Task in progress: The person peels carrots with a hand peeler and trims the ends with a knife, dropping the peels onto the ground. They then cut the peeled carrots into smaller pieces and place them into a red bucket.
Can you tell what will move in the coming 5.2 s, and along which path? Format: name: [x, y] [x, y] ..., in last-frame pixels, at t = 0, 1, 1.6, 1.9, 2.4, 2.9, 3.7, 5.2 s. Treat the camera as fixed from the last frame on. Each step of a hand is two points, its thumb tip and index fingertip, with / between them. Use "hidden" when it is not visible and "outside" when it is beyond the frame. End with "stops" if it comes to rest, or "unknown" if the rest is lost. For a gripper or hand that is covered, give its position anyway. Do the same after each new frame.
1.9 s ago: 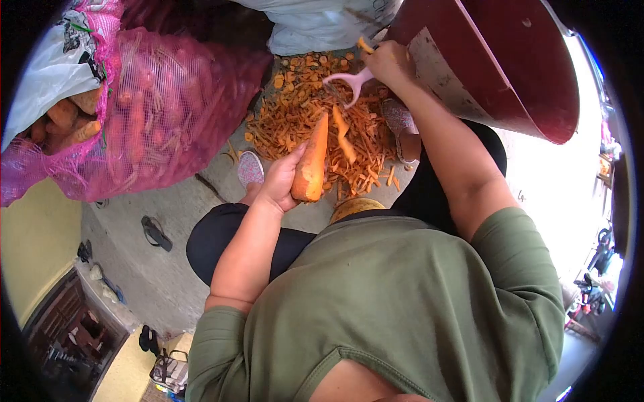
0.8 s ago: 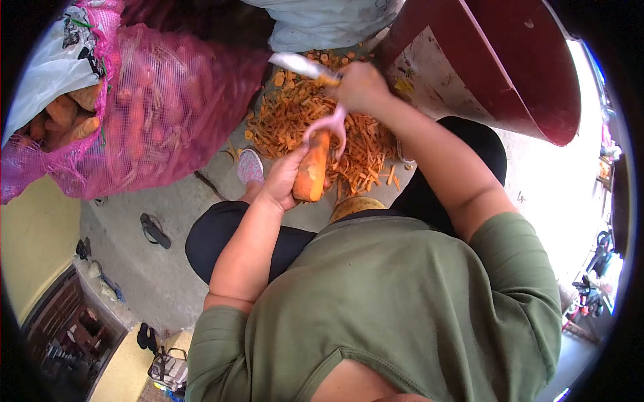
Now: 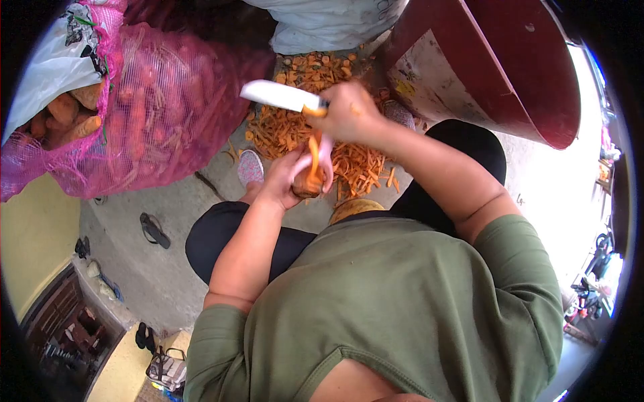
large carrot: [310, 173] [315, 164] [309, 167] [310, 163] [309, 165] hidden hidden [306, 138]
pink peeler: [320, 156] [335, 108] [323, 121] [347, 92] [338, 97] [321, 153] [362, 113] [347, 96]
knife with black handle: [288, 98] [325, 54] [306, 58] [316, 51] [332, 40] [294, 100] [362, 84] [333, 28]
left hand: [303, 146]/[323, 150] [304, 145]/[324, 152] [298, 143]/[319, 148] [299, 144]/[319, 150] [298, 146]/[318, 150] [299, 139]/[314, 134] [280, 137]/[282, 139] [284, 121]/[310, 121]
right hand: [315, 114]/[325, 104] [344, 76]/[356, 73] [327, 89]/[342, 86] [352, 67]/[365, 66] [342, 73]/[356, 72] [318, 116]/[329, 106] [372, 100]/[376, 98] [327, 61]/[333, 67]

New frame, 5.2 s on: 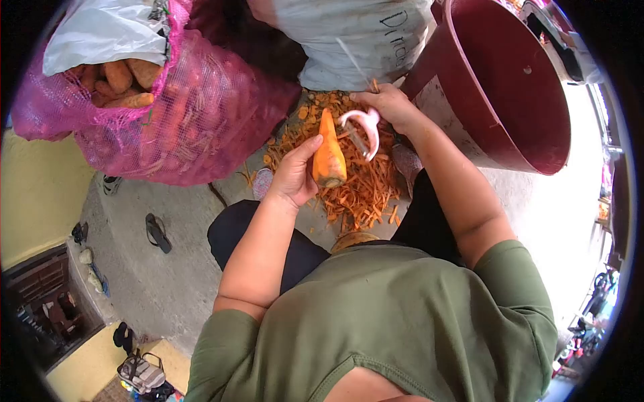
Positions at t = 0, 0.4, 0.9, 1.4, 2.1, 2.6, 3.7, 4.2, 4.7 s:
large carrot: [328, 153] [335, 152] [328, 160] [331, 163] [325, 168] [313, 152] [317, 146] [305, 140] [302, 144]
pink peeler: [364, 126] [343, 153] [361, 114] [352, 129] [367, 113] [379, 171] [347, 169] [356, 162] hidden
knife with black handle: [359, 68] [327, 94] [372, 66] [347, 71] [374, 67] [344, 134] [335, 126] [335, 123] [330, 138]
left hand: [313, 136]/[333, 140] [326, 136]/[343, 138] [319, 147]/[337, 154] [327, 147]/[339, 155] [321, 156]/[339, 157] [323, 164]/[313, 153] [328, 156]/[318, 141] [317, 134]/[312, 133] [308, 132]/[305, 132]
right hand: [352, 95]/[355, 101] [340, 116]/[353, 112] [371, 85]/[385, 91] [358, 99]/[373, 99] [374, 84]/[389, 93] [349, 152]/[374, 157] [355, 146]/[361, 140] [356, 143]/[359, 131] [358, 146]/[357, 139]

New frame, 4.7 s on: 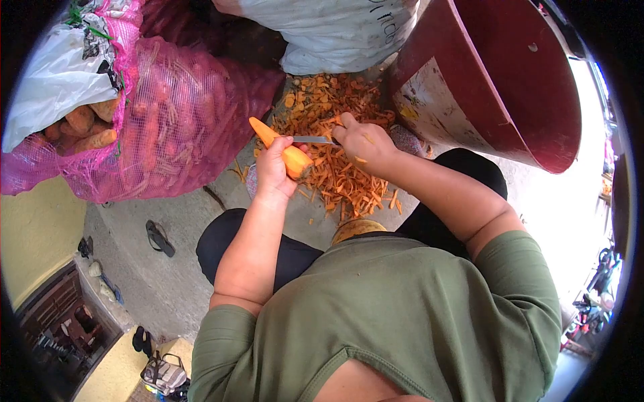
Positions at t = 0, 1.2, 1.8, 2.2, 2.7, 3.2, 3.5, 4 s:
large carrot: [284, 151] [278, 145] [302, 167] [298, 152] [300, 153] [301, 169] [299, 158] [304, 155]
pink peeler: hidden [366, 171] [370, 183] [375, 195] [370, 194] [384, 168] [374, 185] [375, 190]
knife with black handle: [315, 140] [315, 121] [314, 121] [315, 144] [313, 144] [354, 123] [318, 130] [319, 144]
left hand: [289, 137]/[287, 136] [260, 127]/[269, 124] [319, 162]/[317, 144] [315, 160]/[311, 150] [314, 159]/[310, 149] [320, 175]/[318, 165] [318, 157]/[309, 140] [318, 165]/[312, 150]
right hand: [347, 146]/[346, 138] [319, 143]/[332, 150] [316, 145]/[320, 145] [334, 156]/[352, 155] [335, 156]/[351, 155] [368, 144]/[377, 139] [336, 146]/[349, 144] [342, 151]/[351, 148]

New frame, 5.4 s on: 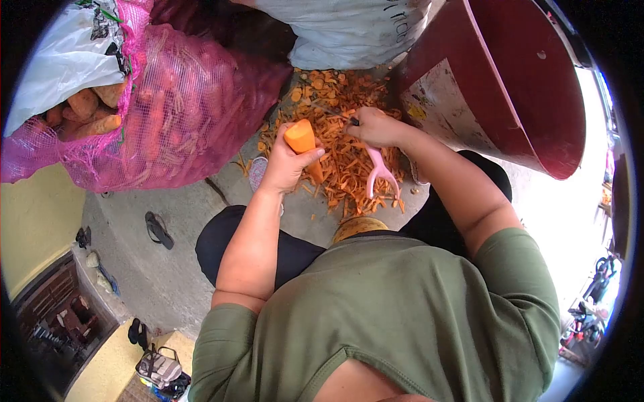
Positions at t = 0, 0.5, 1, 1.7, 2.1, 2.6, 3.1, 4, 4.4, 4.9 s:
large carrot: [305, 148] [315, 153] [308, 157] [328, 156] [578, 81] hidden hidden hidden hidden hidden
small carrot: [98, 127] [98, 127] [98, 127] [98, 127] [98, 127] [81, 121] [300, 158] [330, 172] [327, 173] [325, 180]
pink peeler: [380, 172] [372, 194] [376, 197] [378, 174] [389, 207] [371, 161] [358, 146] [345, 160] [338, 179] [347, 147]
knife with black handle: [342, 118] [313, 137] [318, 144] [338, 133] [351, 127] [373, 100] [357, 93] [326, 81] [318, 97] [339, 58]
left hand: [321, 152]/[308, 128] [321, 157]/[318, 129] [314, 162]/[315, 134] [343, 161]/[338, 131] [256, 78]/[249, 66] [83, 129]/[77, 113] [284, 135]/[313, 141] [324, 147]/[342, 153] stops
right hand: [345, 131]/[358, 133] [335, 151]/[346, 148] [338, 157]/[347, 153] [366, 143]/[372, 144] [369, 159]/[387, 162] [363, 117]/[383, 139] [346, 95]/[373, 117] [329, 104]/[359, 112] [317, 120]/[346, 131] [336, 87]/[367, 103]

